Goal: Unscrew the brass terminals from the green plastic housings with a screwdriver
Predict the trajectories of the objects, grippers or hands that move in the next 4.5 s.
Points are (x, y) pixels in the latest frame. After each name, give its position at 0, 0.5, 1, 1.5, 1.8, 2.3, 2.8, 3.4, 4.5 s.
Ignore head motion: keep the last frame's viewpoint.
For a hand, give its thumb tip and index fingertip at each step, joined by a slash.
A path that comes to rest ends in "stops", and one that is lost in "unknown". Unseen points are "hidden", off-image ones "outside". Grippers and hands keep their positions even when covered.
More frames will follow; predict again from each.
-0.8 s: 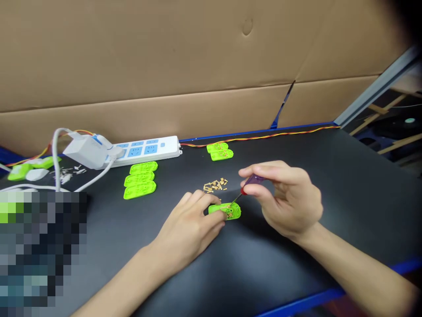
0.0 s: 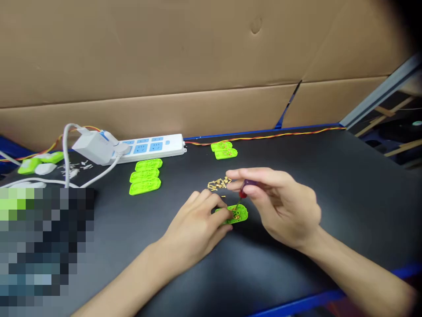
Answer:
screwdriver with red and purple handle: (243, 194) (248, 197) (244, 196) (246, 193) (245, 197) (249, 194) stops
right hand: (247, 192)/(240, 179) (260, 193)/(249, 180) (246, 198)/(243, 181) (253, 189)/(241, 166) (247, 191)/(240, 177) (254, 188)/(250, 170) (254, 189)/(248, 176) (256, 190)/(248, 176) (255, 190)/(257, 172)

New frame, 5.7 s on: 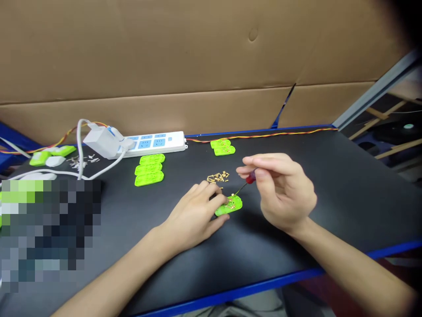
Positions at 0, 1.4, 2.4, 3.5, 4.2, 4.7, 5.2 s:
screwdriver with red and purple handle: (249, 180) (246, 189) (242, 194) stops
right hand: (254, 176)/(253, 164) (247, 183)/(248, 176) (243, 191)/(233, 178) (241, 196)/(236, 185) (253, 193)/(244, 182) (246, 193)/(240, 184) (241, 191)/(234, 182)

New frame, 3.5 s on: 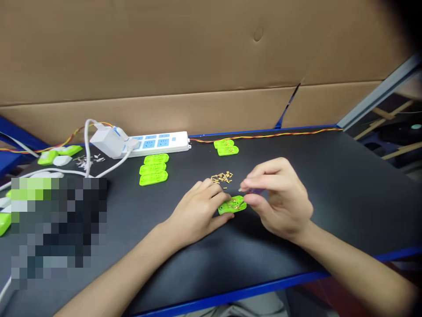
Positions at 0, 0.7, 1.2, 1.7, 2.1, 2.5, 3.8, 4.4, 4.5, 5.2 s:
screwdriver with red and purple handle: (249, 194) (251, 193) (251, 193) (250, 192) (250, 193) (250, 192) (251, 193) (251, 196) (252, 196) (255, 186)
right hand: (247, 195)/(242, 183) (258, 192)/(250, 181) (251, 192)/(246, 183) (246, 190)/(240, 180) (249, 193)/(250, 186) (249, 192)/(249, 179) (247, 193)/(247, 180) (256, 194)/(248, 185) (251, 197)/(246, 189) (258, 183)/(260, 173)

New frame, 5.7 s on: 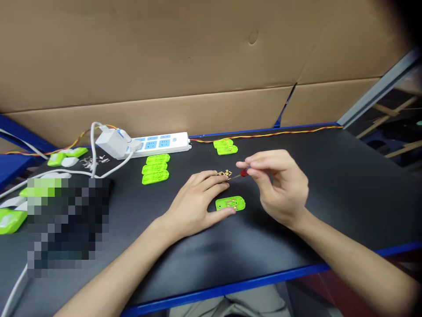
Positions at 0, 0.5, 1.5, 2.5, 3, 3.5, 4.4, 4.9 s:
screwdriver with red and purple handle: (243, 173) (252, 164) (250, 160) (246, 158) (246, 160) (245, 161) (243, 158) (243, 162)
green plastic housing: (230, 204) (230, 204) (219, 185) (215, 176) (215, 175) (214, 175) (215, 174) (209, 171)
left hand: (233, 209)/(230, 188) (233, 213)/(226, 193) (219, 193)/(213, 182) (215, 182)/(208, 172) (212, 181)/(207, 169) (213, 181)/(207, 169) (210, 178)/(213, 166) (205, 173)/(206, 163)
right hand: (250, 173)/(251, 168) (261, 154)/(263, 150) (257, 144)/(259, 144) (256, 144)/(255, 151) (257, 144)/(256, 147) (255, 146)/(254, 150) (255, 146)/(259, 145) (254, 152)/(260, 148)

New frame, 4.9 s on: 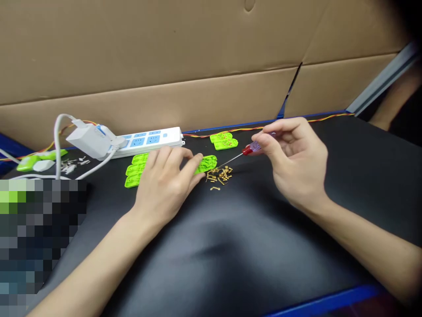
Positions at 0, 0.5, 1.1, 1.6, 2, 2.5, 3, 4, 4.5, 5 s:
screwdriver with red and purple handle: (245, 152) (249, 156) (256, 157) (262, 152) (271, 152) (277, 137) (274, 158) (257, 180) stops
green plastic housing: (200, 165) (169, 155) stops
green plastic housing: (226, 144) (226, 144) (226, 144) (228, 144) (220, 144) (245, 214) (236, 202) (238, 210) stops
left hand: (200, 171)/(201, 159) (172, 158)/(163, 150) (169, 155)/(164, 152) (225, 150)/(221, 145) (217, 149)/(212, 150) (238, 223)/(234, 221) (229, 213)/(229, 206) (234, 219)/(237, 214) stops
right hand: (258, 138)/(266, 133) (260, 147)/(265, 135) (262, 152)/(263, 135) (269, 139)/(268, 126) (282, 126)/(282, 117) (297, 106)/(298, 104) (281, 135)/(288, 118) (258, 163)/(247, 149) (251, 170)/(243, 150) (264, 164)/(249, 146)

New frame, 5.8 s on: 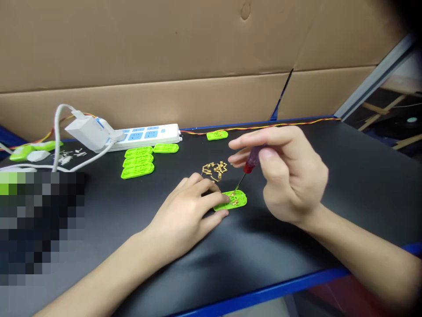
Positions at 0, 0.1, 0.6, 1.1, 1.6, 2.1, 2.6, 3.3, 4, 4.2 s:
screwdriver with red and purple handle: (248, 168) (244, 171) (245, 173) (245, 174) (239, 170) (244, 170) (248, 167) (246, 166) (248, 163) (249, 165)
right hand: (258, 152)/(241, 141) (246, 159)/(236, 149) (240, 162)/(237, 152) (238, 162)/(236, 153) (242, 159)/(231, 139) (247, 157)/(240, 141) (257, 150)/(242, 134) (256, 150)/(240, 131) (252, 147)/(249, 127) (253, 147)/(248, 129)

